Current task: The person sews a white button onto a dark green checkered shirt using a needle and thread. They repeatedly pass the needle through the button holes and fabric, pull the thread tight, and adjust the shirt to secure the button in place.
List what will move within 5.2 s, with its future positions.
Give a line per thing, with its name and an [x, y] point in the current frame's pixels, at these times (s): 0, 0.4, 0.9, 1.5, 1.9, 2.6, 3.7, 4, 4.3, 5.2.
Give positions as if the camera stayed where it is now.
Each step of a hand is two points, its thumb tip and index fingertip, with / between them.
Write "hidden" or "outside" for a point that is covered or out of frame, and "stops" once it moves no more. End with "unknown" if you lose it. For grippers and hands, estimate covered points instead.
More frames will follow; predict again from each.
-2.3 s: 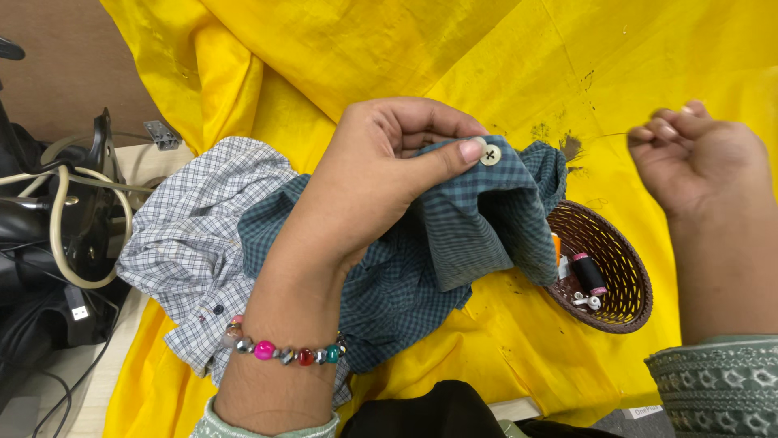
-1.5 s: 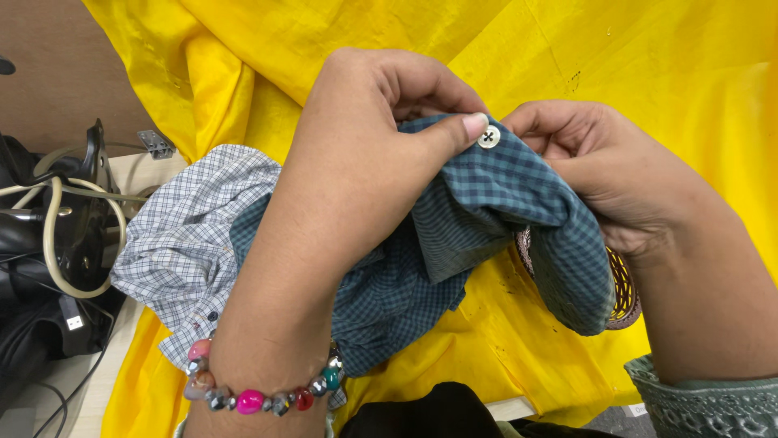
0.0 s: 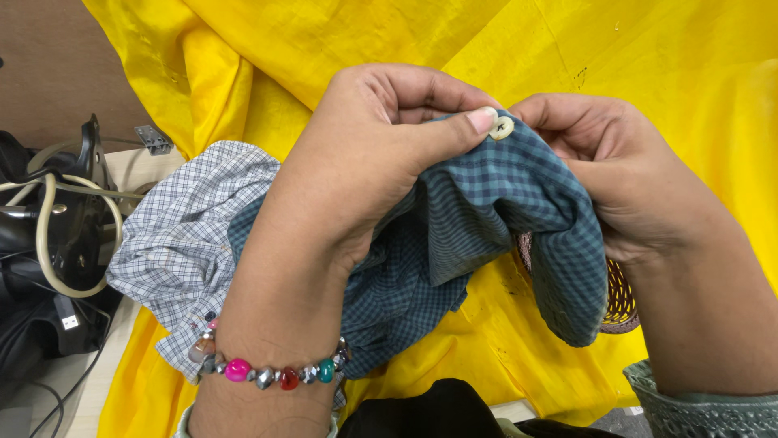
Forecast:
white button: [501, 128] [504, 116] [508, 124] [523, 130] [521, 129] [521, 122] [524, 124] [523, 127] [528, 124] [540, 119]
left hand: [488, 124]/[495, 115] [492, 126]/[492, 89] [510, 148]/[508, 112] [522, 156]/[522, 116] [520, 148]/[519, 115] [520, 141]/[518, 106] [521, 142]/[520, 112] [520, 147]/[521, 115] [524, 146]/[526, 113] [536, 135]/[536, 109]
right hand: [532, 154]/[500, 142] [529, 141]/[502, 129] [529, 151]/[499, 135] [530, 160]/[515, 129] [526, 153]/[512, 133] [510, 157]/[484, 132] [529, 155]/[506, 133] [529, 152]/[513, 132] [533, 152]/[520, 132] [542, 140]/[522, 131]

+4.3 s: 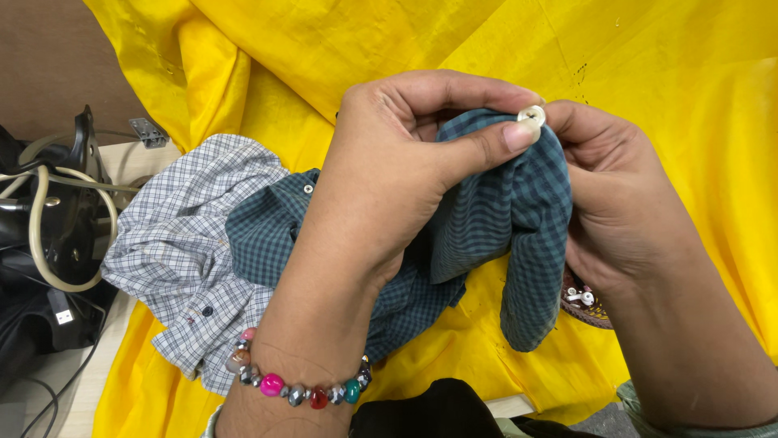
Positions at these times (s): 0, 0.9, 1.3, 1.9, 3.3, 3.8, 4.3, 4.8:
dark green checkered shirt: [459, 234] [467, 234] [466, 234] [475, 231] [466, 240] [462, 232] [463, 243] [456, 245]
white button: [531, 117] [542, 112] [542, 108] [557, 105] [539, 134] [533, 129] [548, 126] [535, 136]
sewing needle with black thread: hidden [539, 100] [545, 99] [561, 98] hidden hidden [549, 124] [537, 129]
left hand: [527, 139]/[529, 104] [539, 128]/[538, 101] [537, 119]/[533, 97] [550, 115]/[545, 104] [529, 143]/[533, 120] [526, 140]/[524, 123] [540, 139]/[537, 118] [530, 144]/[527, 123]
right hand: [532, 145]/[519, 124] [542, 133]/[521, 124] [534, 139]/[511, 124] [546, 140]/[534, 120] [538, 166]/[525, 150] [531, 163]/[517, 149] [540, 141]/[528, 127] [530, 153]/[531, 131]

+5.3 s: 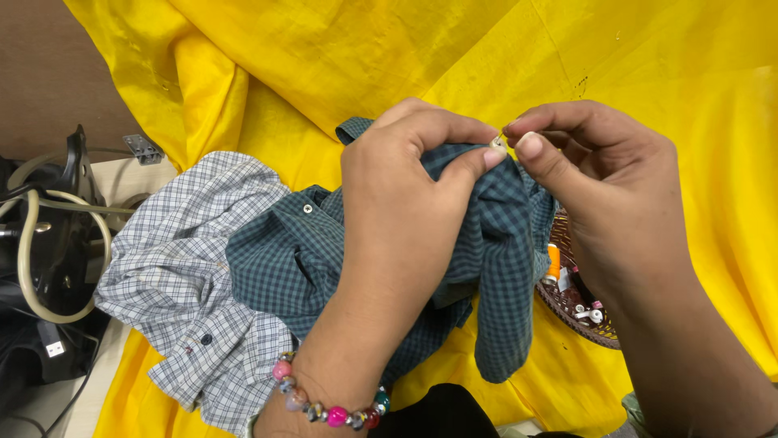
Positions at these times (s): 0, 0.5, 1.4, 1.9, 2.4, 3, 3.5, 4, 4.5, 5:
dark green checkered shirt: [462, 262] [476, 264] [464, 251] [426, 244] [430, 249] [446, 265] [448, 262] [499, 255] [382, 237] [391, 231]
white button: [498, 144] [503, 168] [448, 213] [431, 228] [386, 215] [488, 144] [492, 137] [515, 172] [509, 189] [493, 193]
sewing needle with black thread: [502, 134] [494, 154] [481, 188] [606, 130] [569, 136] [520, 144] [510, 150] [519, 182] [511, 192] [504, 194]
left hand: [497, 152]/[485, 137] [500, 159]/[500, 153] [484, 201]/[480, 190] [434, 231]/[423, 206] [390, 220]/[379, 200] [479, 154]/[457, 115] [492, 150]/[444, 73] [505, 176]/[485, 82] [498, 190]/[505, 89] [509, 205]/[523, 104]
right hand: [522, 145]/[517, 133] [515, 149]/[519, 146] [491, 195]/[502, 202] [601, 136]/[596, 140] [733, 129]/[738, 140] [540, 167]/[535, 155] [541, 164]/[526, 147] [541, 189]/[525, 187] [532, 200]/[520, 200] [517, 212]/[514, 217]

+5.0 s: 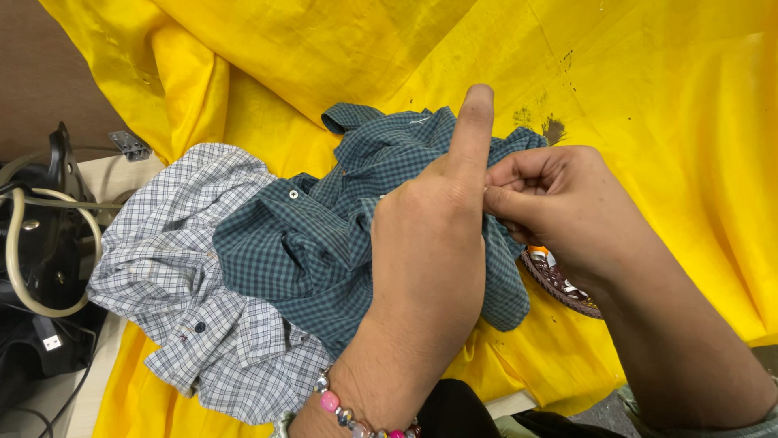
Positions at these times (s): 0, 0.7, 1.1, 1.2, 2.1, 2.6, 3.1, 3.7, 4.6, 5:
dark green checkered shirt: [353, 219] [330, 230] [334, 223] [340, 223] [452, 237] [459, 235] [451, 235] [456, 236] [438, 261] [438, 261]
white button: [453, 177] [435, 183] [442, 180] [443, 180] [461, 172] [472, 169] [479, 173] [483, 171] [487, 205] [493, 215]
sewing needle with black thread: [469, 178] [461, 182] [451, 191] [459, 191] hidden hidden hidden hidden hidden hidden
left hand: [468, 188]/[474, 87] [427, 180]/[407, 116] [429, 181]/[417, 109] [446, 188]/[440, 112] [448, 165]/[429, 108] [461, 163]/[440, 114] [473, 168]/[439, 125] [477, 166]/[442, 123] [481, 201]/[454, 145] [482, 209]/[459, 153]
right hand: [482, 195]/[480, 201] [467, 184]/[466, 200] [466, 193]/[465, 209] [465, 188]/[465, 206] [484, 181]/[478, 167] [490, 179]/[486, 161] [499, 178]/[494, 167] [502, 174]/[497, 162] [500, 196]/[464, 202] [496, 208]/[455, 200]

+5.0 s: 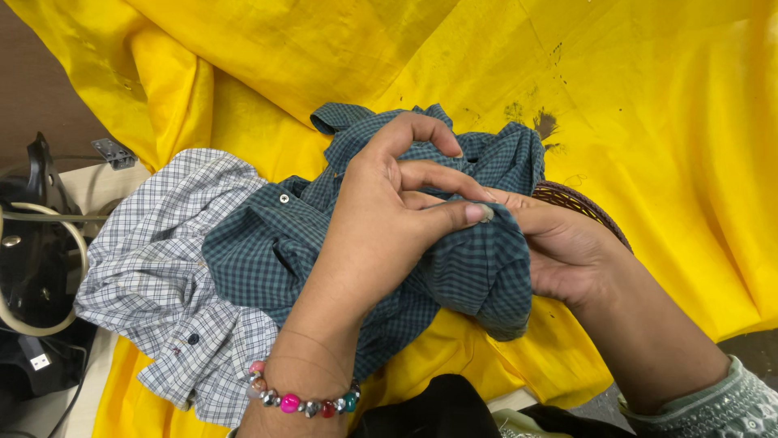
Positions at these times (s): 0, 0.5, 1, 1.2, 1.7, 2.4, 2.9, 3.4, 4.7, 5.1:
dark green checkered shirt: [432, 262] [419, 246] [417, 263] [412, 260] [430, 255] [403, 259] [390, 263] [399, 248] [434, 231] [432, 227]
white button: [486, 213] [454, 196] [480, 219] [463, 196] [474, 198] [475, 206] [424, 231] [467, 123] hidden hidden
sewing needle with black thread: hidden hidden hidden hidden hidden hidden hidden [495, 77] [493, 105] [493, 104]
left hand: [476, 207]/[450, 150] [449, 194]/[419, 151] [466, 206]/[440, 158] [455, 193]/[433, 149] [465, 195]/[447, 151] [464, 203]/[442, 153] [417, 225]/[400, 174] [452, 128]/[416, 71] [443, 94]/[434, 112] [443, 87]/[438, 100]
right hand: [491, 204]/[450, 197] [474, 194]/[444, 189] [484, 177]/[462, 188] [469, 201]/[442, 210] [481, 196]/[449, 201] [539, 138]/[536, 128] [580, 138]/[585, 137] [498, 97]/[488, 103] [527, 127]/[508, 117] [530, 128]/[498, 109]

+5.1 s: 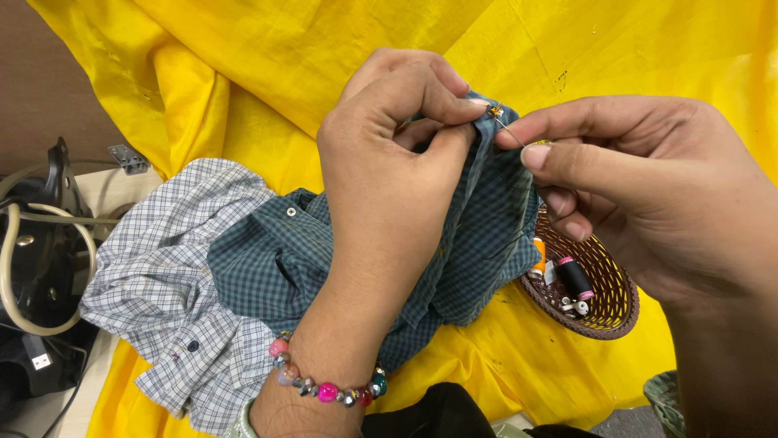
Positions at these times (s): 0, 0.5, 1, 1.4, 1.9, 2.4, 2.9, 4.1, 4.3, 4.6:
dark green checkered shirt: [450, 243] [457, 245] [361, 247] [364, 245] [365, 245] [365, 244] [366, 244] [455, 246] stops
sewing needle with black thread: [509, 133] [515, 131] [506, 145] [508, 162] [510, 163] [509, 164] [515, 172] [493, 136] stops
left hand: [465, 115]/[460, 126] [472, 118]/[466, 119] [483, 140]/[460, 123] [485, 143]/[498, 152] [487, 142]/[499, 159] [485, 143]/[494, 164] [496, 157]/[504, 164] [462, 131]/[477, 138] [465, 131]/[481, 138] [467, 126]/[482, 131]
right hand: [544, 156]/[513, 137] [545, 150]/[524, 135] [534, 173]/[517, 163] [526, 185]/[513, 173] [526, 185]/[512, 171] [526, 181]/[513, 173] [526, 186]/[515, 176] [509, 152]/[501, 140] [507, 150]/[503, 140] [502, 146]/[498, 141]

